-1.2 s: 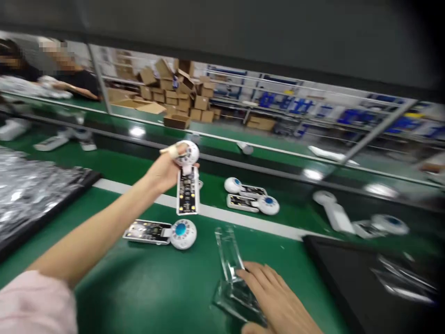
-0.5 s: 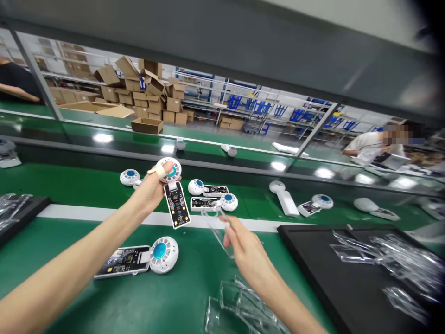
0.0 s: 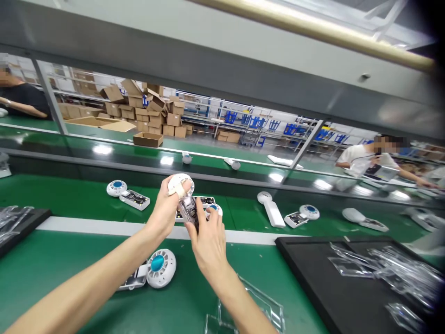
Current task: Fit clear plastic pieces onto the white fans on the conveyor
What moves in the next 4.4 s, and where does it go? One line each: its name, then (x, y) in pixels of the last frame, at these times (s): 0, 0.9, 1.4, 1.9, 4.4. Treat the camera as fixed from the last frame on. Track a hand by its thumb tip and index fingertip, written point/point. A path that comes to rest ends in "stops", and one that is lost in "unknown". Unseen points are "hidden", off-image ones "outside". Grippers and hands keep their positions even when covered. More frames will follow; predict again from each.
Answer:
white handheld fan: (184, 197) (206, 184) (108, 181) stops
white handheld fan: (207, 200) (207, 200) (169, 192) hidden (106, 182)
clear plastic cover: (189, 210) (210, 192) (219, 205) stops
clear plastic cover: hidden hidden (250, 292) (226, 209) (113, 187)
left hand: (192, 180)/(183, 178) (189, 180)/(178, 178) (167, 187)/(159, 184) unknown
right hand: (191, 221)/(198, 199) (218, 187)/(217, 195) (257, 292)/(252, 276) (232, 222)/(226, 200) (263, 290)/(228, 269)

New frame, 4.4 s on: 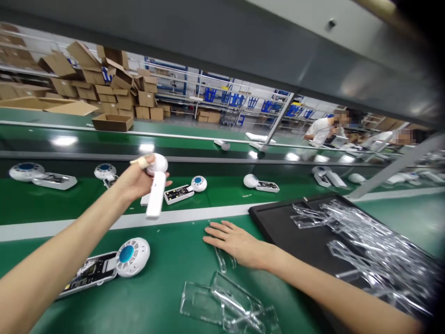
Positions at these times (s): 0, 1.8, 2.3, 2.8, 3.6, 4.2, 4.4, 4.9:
white handheld fan: (146, 198) (146, 198) (66, 182) (132, 163) (220, 187) (216, 169) (222, 173) (200, 181)
white handheld fan: (186, 189) (186, 189) (120, 194) (178, 249) (181, 254) stops
clear plastic cover: (224, 257) (173, 174) stops
clear plastic cover: hidden hidden hidden hidden (227, 206) (214, 185) (224, 186) (215, 190)
right hand: (236, 253)/(205, 242) (183, 175)/(185, 176) (131, 197)/(131, 190) (196, 258)/(195, 235) (230, 219)/(231, 197) (212, 198)/(217, 175) (236, 174)/(221, 179) (225, 197)/(224, 201)

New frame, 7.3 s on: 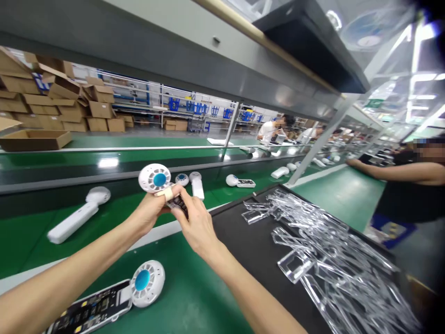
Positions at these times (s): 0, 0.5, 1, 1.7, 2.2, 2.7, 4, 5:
white handheld fan: (163, 186) (166, 182) (24, 205) stops
white handheld fan: (181, 181) (181, 181) (166, 181) (140, 180) (124, 185) (119, 185) outside outside
white handheld fan: (197, 185) (197, 185) (197, 185) (197, 185) (197, 185) (197, 185) (114, 186) (81, 190)
clear plastic cover: (178, 201) (173, 199) (133, 203) (25, 215) stops
clear plastic cover: hidden hidden (248, 201) (146, 190) (131, 196) (141, 198) outside outside
clear plastic cover: hidden hidden hidden (249, 213) (249, 213) (249, 213) (208, 201) (114, 210)
left hand: (184, 188)/(181, 189) (169, 183)/(164, 184) unknown
right hand: (180, 203)/(182, 186) (210, 188)/(205, 194) (253, 206)/(246, 203) (149, 200)/(157, 183) (144, 206)/(152, 188) (163, 188)/(154, 190) (207, 197)/(206, 190) (159, 182)/(143, 192)

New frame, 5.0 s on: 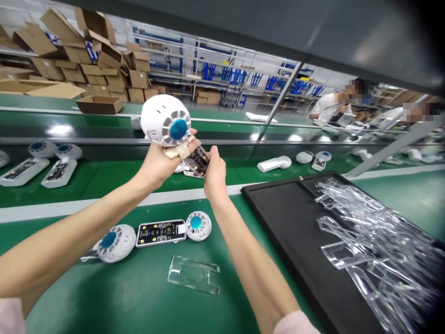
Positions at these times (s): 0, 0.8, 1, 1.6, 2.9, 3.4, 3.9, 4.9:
white handheld fan: (177, 135) (106, 156) (106, 156) (106, 156) hidden hidden hidden hidden
white handheld fan: (185, 170) (185, 170) (177, 168) hidden hidden (51, 154) stops
white handheld fan: (274, 164) (274, 164) (274, 164) (274, 164) (274, 164) (233, 165) (305, 146) (237, 142)
clear plastic cover: (197, 160) (115, 168) (99, 170) (99, 170) hidden hidden hidden hidden
clear plastic cover: (194, 275) (236, 249) (245, 249) (234, 176) hidden hidden (61, 167) (61, 167)
clear plastic cover: hidden hidden hidden hidden hidden (331, 189) (257, 165) (236, 158)
left hand: (202, 142)/(194, 136) (157, 156)/(145, 162) (171, 158)/(163, 161) (221, 138)/(208, 138) unknown
right hand: (214, 147)/(197, 155) (233, 257)/(234, 235) (249, 245)/(240, 224) (231, 190)/(231, 170) (305, 181)/(295, 178) (335, 191)/(325, 180) (257, 164)/(254, 156) (233, 166)/(242, 146)

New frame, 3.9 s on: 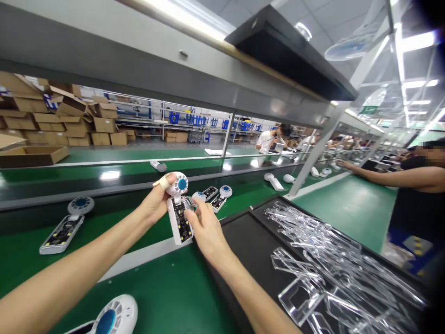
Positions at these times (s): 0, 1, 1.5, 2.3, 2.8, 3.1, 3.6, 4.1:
white handheld fan: (108, 320) (108, 320) (108, 320) (115, 325) (138, 298) (142, 296) (142, 236) (111, 220)
white handheld fan: (179, 206) (155, 193) (147, 192) (36, 223) stops
clear plastic cover: (191, 210) (160, 209) (172, 213) hidden hidden hidden hidden hidden
clear plastic cover: hidden hidden hidden (273, 260) (239, 258) (173, 287) (143, 252) (122, 242)
left hand: (181, 174)/(177, 175) (149, 169)/(154, 171) (177, 199)/(174, 193) outside/(143, 303) (143, 263)/(141, 249) (166, 275)/(157, 270) (140, 230)/(138, 219) (106, 227)/(119, 223)
right hand: (188, 209)/(189, 199) (161, 218)/(173, 191) (194, 196)/(177, 208) (262, 257)/(266, 253) (250, 260)/(242, 235) (163, 304)/(173, 271) (132, 272)/(148, 242) (115, 246)/(121, 221)

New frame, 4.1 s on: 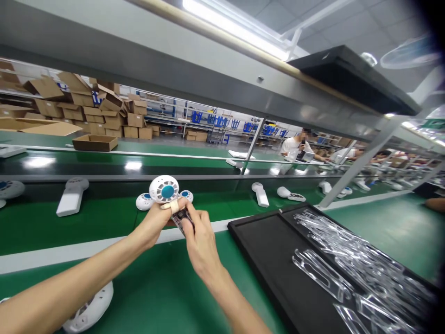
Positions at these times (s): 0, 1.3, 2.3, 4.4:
white handheld fan: (172, 199) (41, 214) (41, 214) hidden
white handheld fan: (146, 201) (131, 186) (174, 180) hidden
white handheld fan: (186, 197) (186, 197) (186, 197) (117, 193)
clear plastic cover: (182, 217) (37, 224) hidden hidden
clear plastic cover: hidden (298, 246) (178, 195) hidden
clear plastic cover: hidden hidden (320, 264) (257, 231)
left hand: (191, 200)/(187, 201) (134, 186)/(121, 177) (179, 169)/(166, 167) (140, 171)/(135, 172)
right hand: (189, 216)/(188, 200) (306, 250)/(299, 248) (176, 210)/(187, 186) (256, 226)/(251, 215)

